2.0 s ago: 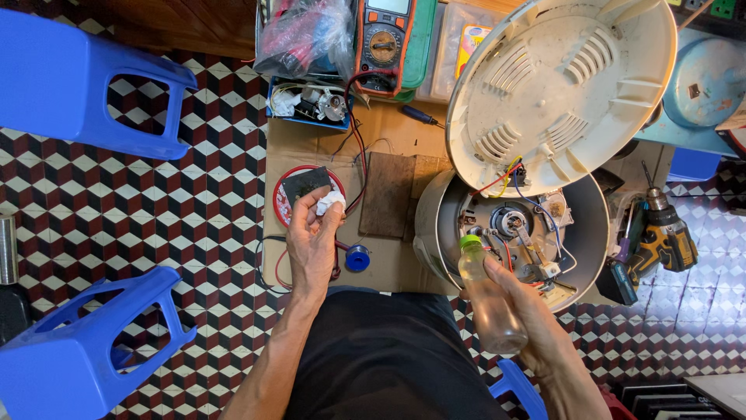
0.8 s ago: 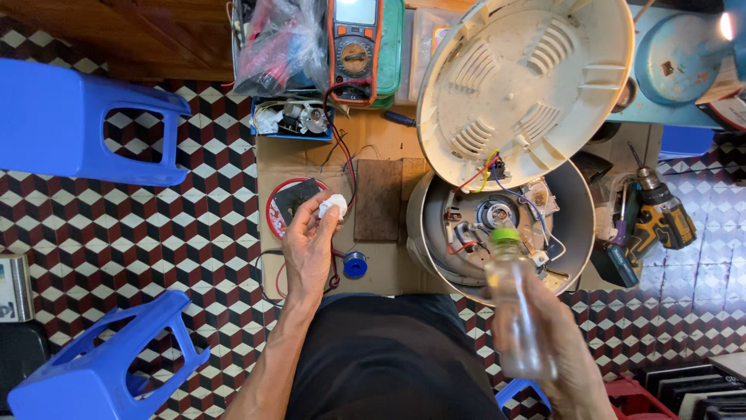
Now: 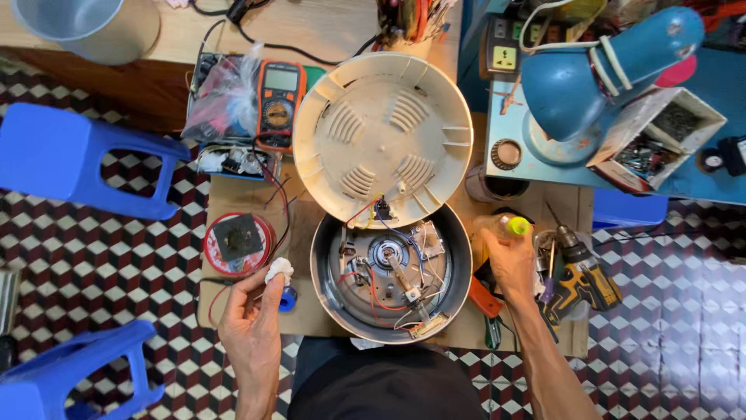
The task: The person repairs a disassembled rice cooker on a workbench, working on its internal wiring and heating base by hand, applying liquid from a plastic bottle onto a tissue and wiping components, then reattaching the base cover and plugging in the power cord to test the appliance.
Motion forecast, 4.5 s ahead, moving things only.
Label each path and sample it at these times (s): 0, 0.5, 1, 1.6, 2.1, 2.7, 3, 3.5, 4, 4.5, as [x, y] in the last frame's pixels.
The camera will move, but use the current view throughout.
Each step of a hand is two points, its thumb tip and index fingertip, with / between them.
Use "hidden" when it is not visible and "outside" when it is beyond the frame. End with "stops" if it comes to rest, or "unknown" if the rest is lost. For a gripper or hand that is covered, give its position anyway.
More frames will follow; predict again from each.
clear plastic bottle with green cap: [504, 230] [476, 209] stops
crumpled white tissue: [280, 271] [326, 250] [336, 231] [335, 233] [341, 234] [346, 242] [347, 246] [342, 252] [319, 250] [343, 255]
left hand: [277, 280]/[275, 267] [330, 258]/[322, 248] [332, 233]/[334, 233] [337, 236]/[335, 233] [342, 234]/[334, 235] [339, 234]/[334, 235] [339, 241]/[336, 244] [342, 251]/[337, 249] [315, 251]/[312, 245] [340, 252]/[339, 247]
right hand: [483, 229]/[504, 218] [460, 199]/[486, 186] [490, 244]/[507, 230] [477, 230]/[478, 219] [477, 233]/[479, 223] [478, 235]/[480, 227] [478, 227]/[487, 220] [477, 226]/[483, 222] [479, 226]/[485, 222] [474, 229]/[481, 225]

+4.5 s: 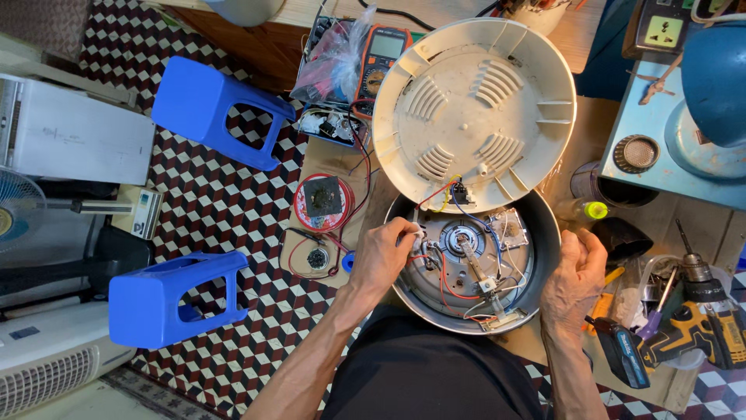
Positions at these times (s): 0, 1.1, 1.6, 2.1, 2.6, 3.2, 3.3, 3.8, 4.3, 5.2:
crumpled white tissue: [416, 236] [390, 204] [437, 216] [467, 215] [471, 210] [459, 212] [454, 213] [441, 265] [512, 276] hidden
left hand: [414, 232]/[413, 226] [388, 205]/[385, 201] [430, 217]/[429, 211] [462, 215]/[460, 207] [465, 213]/[463, 204] [448, 219]/[451, 212] [444, 219]/[448, 210] [430, 271]/[435, 262] [462, 284]/[472, 262] [426, 212]/[409, 194]
right hand: [570, 236]/[580, 233] [542, 252]/[555, 244] [484, 228]/[497, 216] [523, 217]/[532, 218] [512, 214]/[521, 216] [487, 215]/[496, 214] [485, 216]/[493, 215] [447, 284]/[448, 266] [521, 288]/[525, 280] [550, 209]/[555, 199]

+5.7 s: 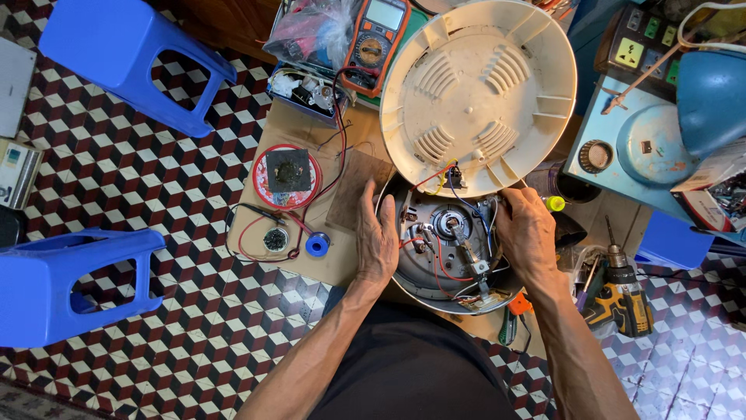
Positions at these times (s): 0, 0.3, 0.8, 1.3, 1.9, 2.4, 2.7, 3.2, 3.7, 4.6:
crumpled white tissue: hidden hidden hidden [491, 221] [515, 240] [499, 260] [444, 285] [436, 301] [473, 294] [548, 311]
left hand: [390, 201]/[372, 182] [389, 203]/[369, 184] [383, 203]/[364, 185] [369, 196]/[354, 181] [378, 189]/[363, 172] [382, 189]/[368, 173] [383, 190]/[369, 175] [370, 197]/[361, 182] stops
right hand: [496, 204]/[500, 192] [496, 204]/[495, 196] [493, 208]/[494, 200] [493, 228]/[501, 224] [519, 247]/[526, 241] [502, 268]/[505, 259] [452, 293]/[454, 282] [450, 315]/[453, 300] [478, 308]/[486, 296] [555, 319]/[560, 311]

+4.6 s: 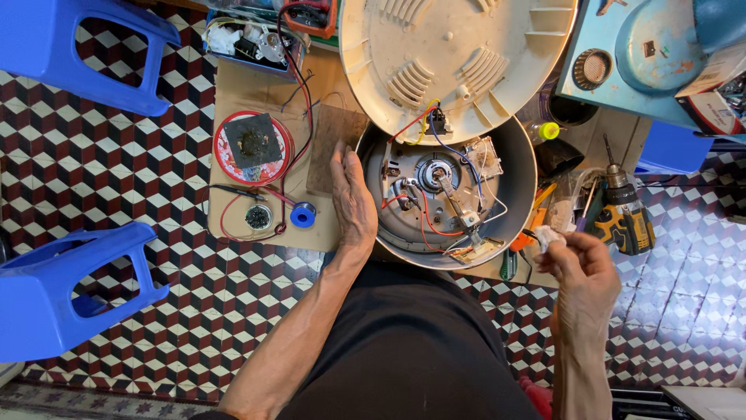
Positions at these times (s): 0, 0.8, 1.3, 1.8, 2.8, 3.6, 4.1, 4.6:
crumpled white tissue: [548, 238] [498, 256] [482, 250] [494, 227] [460, 226] [453, 213] [427, 187] [302, 142]
left hand: [348, 155]/[342, 140] [351, 156]/[355, 139] [338, 152]/[338, 139] [352, 142]/[347, 125] [441, 238]/[474, 222] [433, 228]/[446, 214] [413, 202]/[422, 181] [310, 129]/[313, 139]
right hand: [555, 245]/[560, 236] [504, 264]/[502, 255] [489, 257]/[486, 248] [499, 239]/[501, 231] [472, 234]/[464, 230] [458, 212]/[454, 205] [434, 215]/[430, 190] [455, 221]/[467, 194]

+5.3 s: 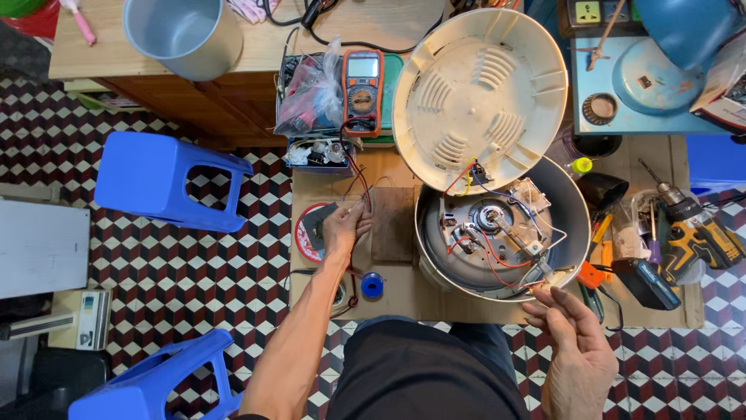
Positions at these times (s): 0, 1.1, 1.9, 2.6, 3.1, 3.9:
round cream rice cooker base cover: [480, 102] [480, 102] [480, 109] [510, 240] [500, 240] [510, 231]
left hand: [361, 197]/[363, 204] [363, 201]/[349, 183] [397, 123]/[399, 115] [435, 251]/[452, 239] [417, 279]/[407, 216] [461, 253]/[423, 220]
right hand: [557, 312]/[557, 291] [543, 327]/[537, 310] [555, 323]/[558, 306] [603, 247]/[585, 237] [578, 255]/[589, 245] [581, 244]/[593, 242]

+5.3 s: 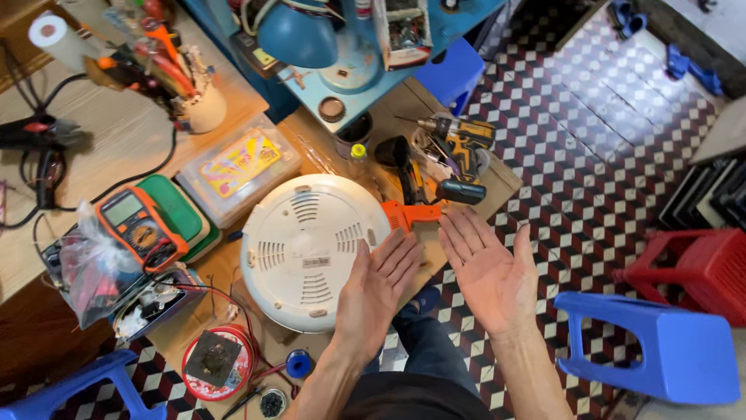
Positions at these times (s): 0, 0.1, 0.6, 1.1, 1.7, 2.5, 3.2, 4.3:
left hand: [358, 246]/[401, 235] [375, 235]/[425, 228] [482, 261]/[508, 275] outside/[656, 405] outside/[641, 419] [629, 348]/[620, 353] [701, 365]/[689, 371] outside
right hand: [528, 226]/[463, 211] [550, 243]/[482, 223] [551, 342]/[597, 298] outside/[626, 389] outside outside outside outside

